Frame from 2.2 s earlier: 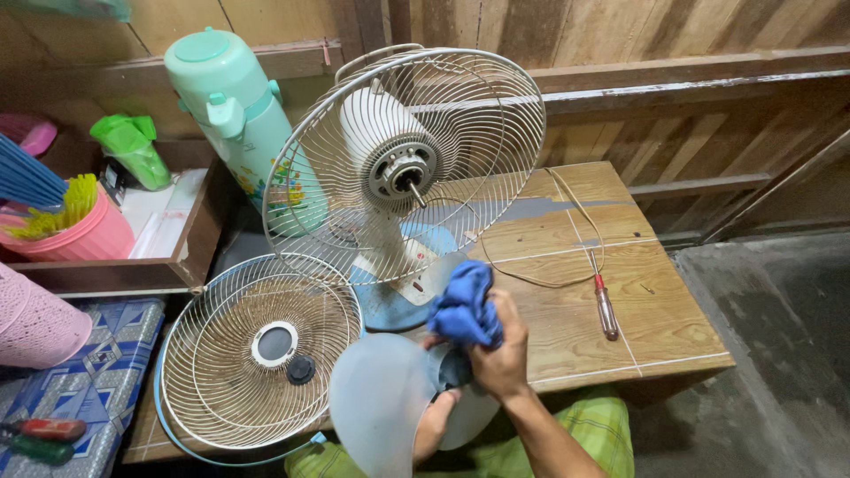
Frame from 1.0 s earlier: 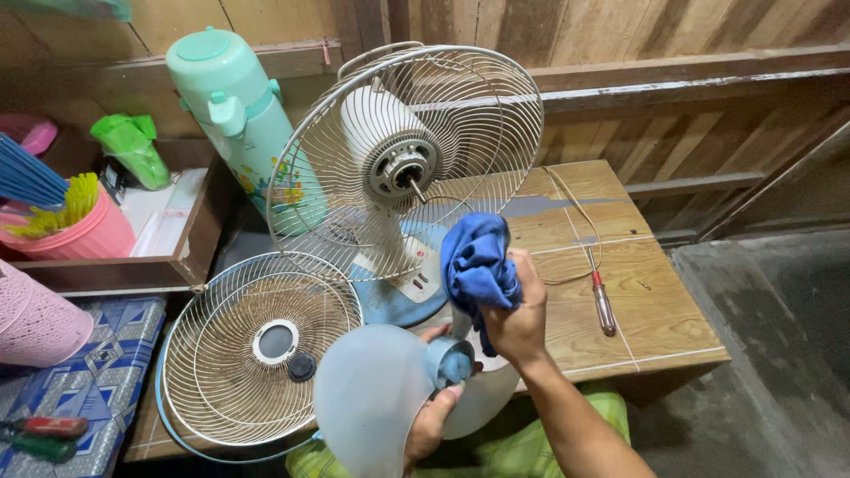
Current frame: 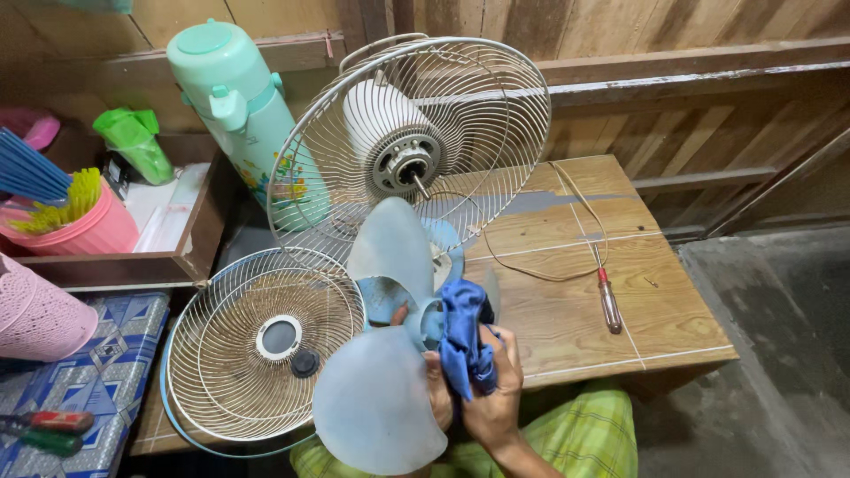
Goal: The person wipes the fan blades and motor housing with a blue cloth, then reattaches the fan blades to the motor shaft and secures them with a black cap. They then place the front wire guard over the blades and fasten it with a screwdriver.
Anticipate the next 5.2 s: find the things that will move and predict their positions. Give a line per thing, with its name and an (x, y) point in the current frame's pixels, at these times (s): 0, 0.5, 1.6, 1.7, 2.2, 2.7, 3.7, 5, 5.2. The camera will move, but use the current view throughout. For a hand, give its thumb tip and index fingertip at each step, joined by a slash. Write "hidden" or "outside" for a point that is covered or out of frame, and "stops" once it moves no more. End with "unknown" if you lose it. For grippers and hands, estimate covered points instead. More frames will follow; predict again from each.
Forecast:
translucent blue three-blade fan propeller: (420, 329) (425, 333) (436, 363) (439, 378) (441, 377) (445, 383) (446, 378) (446, 358) (441, 366)
blue cloth: (464, 336) (491, 310) (509, 296) (502, 298) (494, 289) (493, 307) (485, 301) (539, 301) (535, 296)
left hand: (438, 359)/(407, 313) (455, 371)/(420, 316) (423, 397)/(434, 364) (436, 397)/(421, 337) (445, 385)/(445, 354) (459, 378)/(454, 354) (464, 383)/(460, 351) (369, 415)/(417, 348) (433, 388)/(442, 375)
right hand: (457, 348)/(477, 316) (487, 327)/(488, 310) (502, 307)/(500, 291) (502, 309)/(497, 290) (482, 301)/(496, 280) (480, 314)/(495, 293) (471, 320)/(494, 292) (522, 311)/(524, 285) (519, 300)/(524, 291)

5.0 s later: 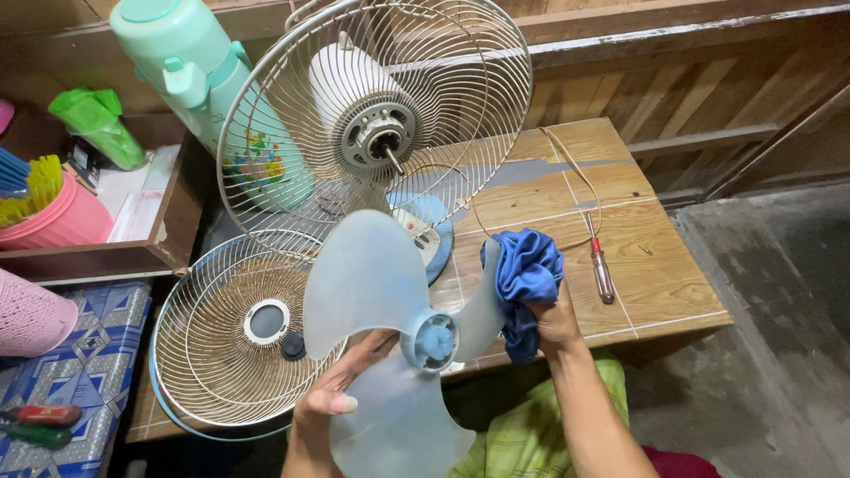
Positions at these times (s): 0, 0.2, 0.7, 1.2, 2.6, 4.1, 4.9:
translucent blue three-blade fan propeller: (428, 340) (426, 346) (439, 351) (432, 351) (433, 353) (438, 376) (428, 359)
blue cloth: (526, 276) (521, 271) (496, 264) (493, 268) (474, 270) (513, 285) (486, 308)
left hand: (347, 401)/(398, 330) (417, 369)/(428, 354) (453, 378)/(443, 332) (450, 379)/(444, 335) (462, 379)/(444, 324) (440, 389)/(444, 340) (458, 363)/(440, 307)
right hand: (508, 287)/(510, 260) (504, 276)/(510, 267) (482, 278)/(499, 254) (481, 275)/(494, 254) (465, 293)/(483, 257) (504, 297)/(511, 277) (468, 323)/(492, 294)

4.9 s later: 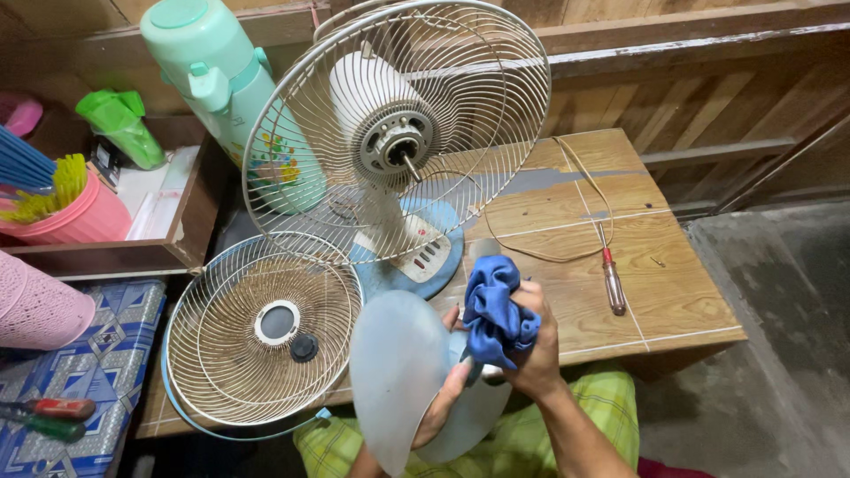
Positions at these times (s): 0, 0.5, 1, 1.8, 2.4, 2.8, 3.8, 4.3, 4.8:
translucent blue three-blade fan propeller: (438, 361) (454, 374) (442, 370) (455, 354) (439, 363) (423, 342) (439, 339) (420, 331) (414, 325)
blue cloth: (497, 312) (516, 273) (522, 269) (569, 307) (543, 301) (548, 280) (493, 292) (527, 301) (464, 330)
left hand: (468, 367)/(451, 310) (476, 398)/(462, 325) (446, 375)/(433, 320) (429, 370)/(454, 338) (429, 393)/(440, 331) (437, 361)/(420, 312) (465, 353)/(443, 305) (440, 359)/(388, 311) (447, 350)/(391, 304)
right hand: (478, 327)/(503, 299) (506, 281)/(522, 269) (509, 273)/(516, 258) (578, 294)/(554, 272) (529, 298)/(516, 277) (533, 287)/(546, 269) (487, 310)/(489, 286) (501, 324)/(550, 290) (457, 355)/(465, 327)

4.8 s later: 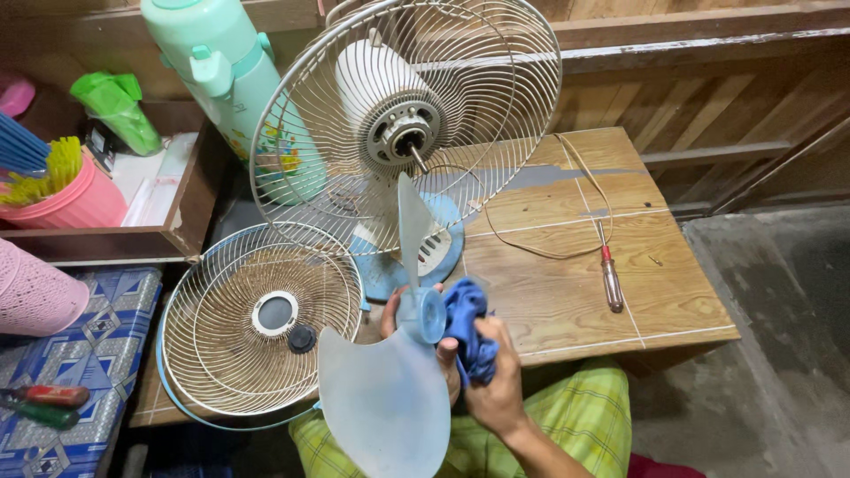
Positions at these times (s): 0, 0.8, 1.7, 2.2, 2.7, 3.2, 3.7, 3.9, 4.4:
translucent blue three-blade fan propeller: (418, 319) (425, 321) (446, 337) (439, 358) (449, 399) (437, 359) (439, 331) (442, 335) (438, 327)
blue cloth: (467, 325) (473, 325) (535, 295) (489, 315) (465, 301) (544, 256) (507, 317) (513, 310) (530, 317)
left hand: (451, 345)/(395, 297) (462, 345)/(407, 297) (460, 360)/(447, 311) (438, 364)/(444, 330) (470, 387)/(478, 341) (438, 378)/(448, 321) (459, 360)/(435, 287) (464, 370)/(438, 297) (425, 344)/(428, 304)
right hand: (460, 350)/(469, 322) (463, 342)/(478, 320) (522, 318)/(551, 297) (494, 344)/(496, 308) (471, 313)/(467, 277) (533, 259)/(538, 250) (524, 322)/(502, 305) (525, 312)/(507, 298) (522, 331)/(519, 310)

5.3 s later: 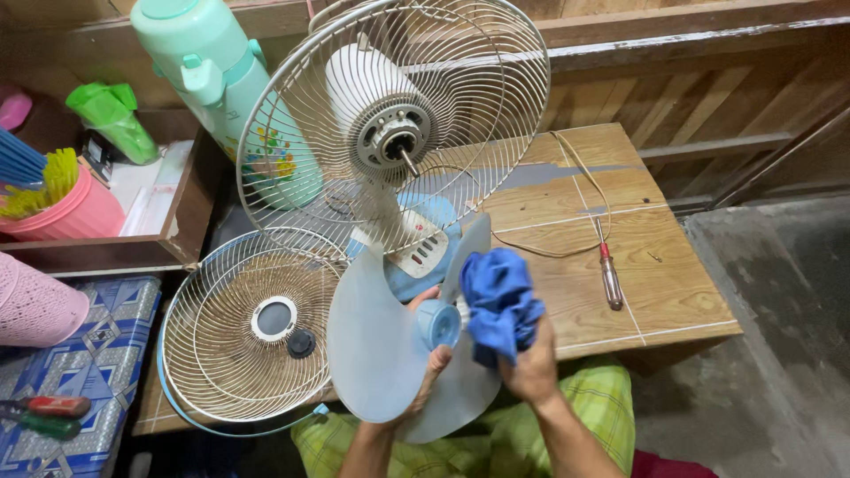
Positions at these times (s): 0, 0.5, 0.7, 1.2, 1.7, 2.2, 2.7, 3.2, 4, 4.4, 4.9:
translucent blue three-blade fan propeller: (434, 325) (414, 319) (429, 334) (432, 346) (428, 370) (457, 356) (441, 337) (429, 330) (253, 312) (248, 316) (244, 321)
blue cloth: (501, 304) (497, 343) (479, 337) (523, 289) (519, 273) (551, 332) (519, 315) stops
left hand: (463, 345)/(435, 290) (435, 335)/(398, 292) (460, 343)/(423, 298) (454, 368)/(432, 319) (447, 390)/(422, 334) (461, 360)/(456, 326) (428, 339)/(451, 326) (421, 374)/(426, 350) (243, 393)/(248, 376) (249, 382)/(246, 375) (240, 379)/(248, 363)
right hand: (491, 320)/(496, 308) (472, 363)/(496, 340) (459, 355)/(482, 332) (494, 307)/(509, 293) (507, 285)/(522, 264) (492, 326)/(493, 287) (524, 323)/(500, 329) (468, 365)/(461, 349) (282, 339)/(281, 316) (266, 340)/(269, 318) (276, 345)/(286, 314)

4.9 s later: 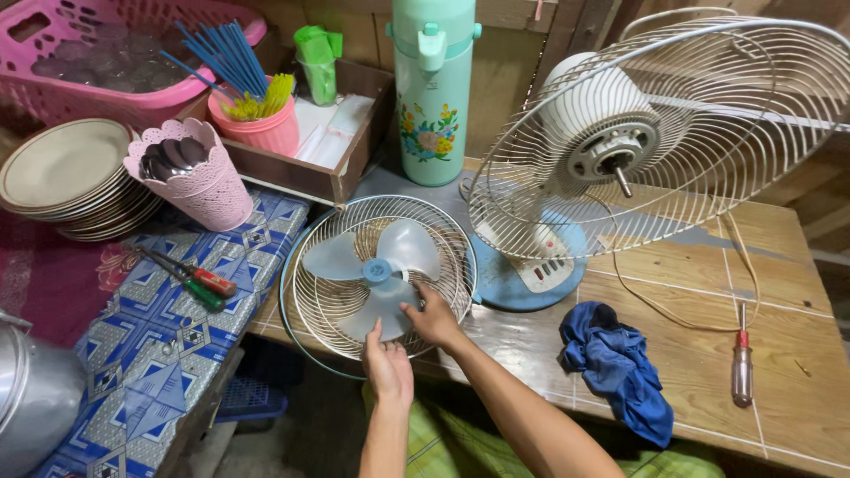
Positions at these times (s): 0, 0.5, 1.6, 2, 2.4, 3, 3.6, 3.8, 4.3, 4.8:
blue cloth: (615, 366) (615, 366) (613, 333) (696, 224) (632, 98) (544, 233) (540, 232) (497, 213) (517, 242) (688, 148)
left hand: (373, 323)/(377, 312) (421, 349)/(419, 331) (643, 337)/(649, 327) (505, 232)/(449, 201) (487, 210)/(487, 169) (473, 200)/(480, 166) (472, 228)/(485, 194) (474, 228)/(487, 199) (460, 229)/(475, 197) (471, 230)/(481, 201)
right hand: (403, 306)/(416, 281) (452, 320)/(462, 292) (635, 368)/(694, 331) (772, 233)/(787, 221) (654, 103)/(729, 76) (583, 257)/(572, 232) (550, 246)/(575, 226) (515, 214)/(533, 198) (557, 271)/(549, 250) (789, 145)/(815, 125)

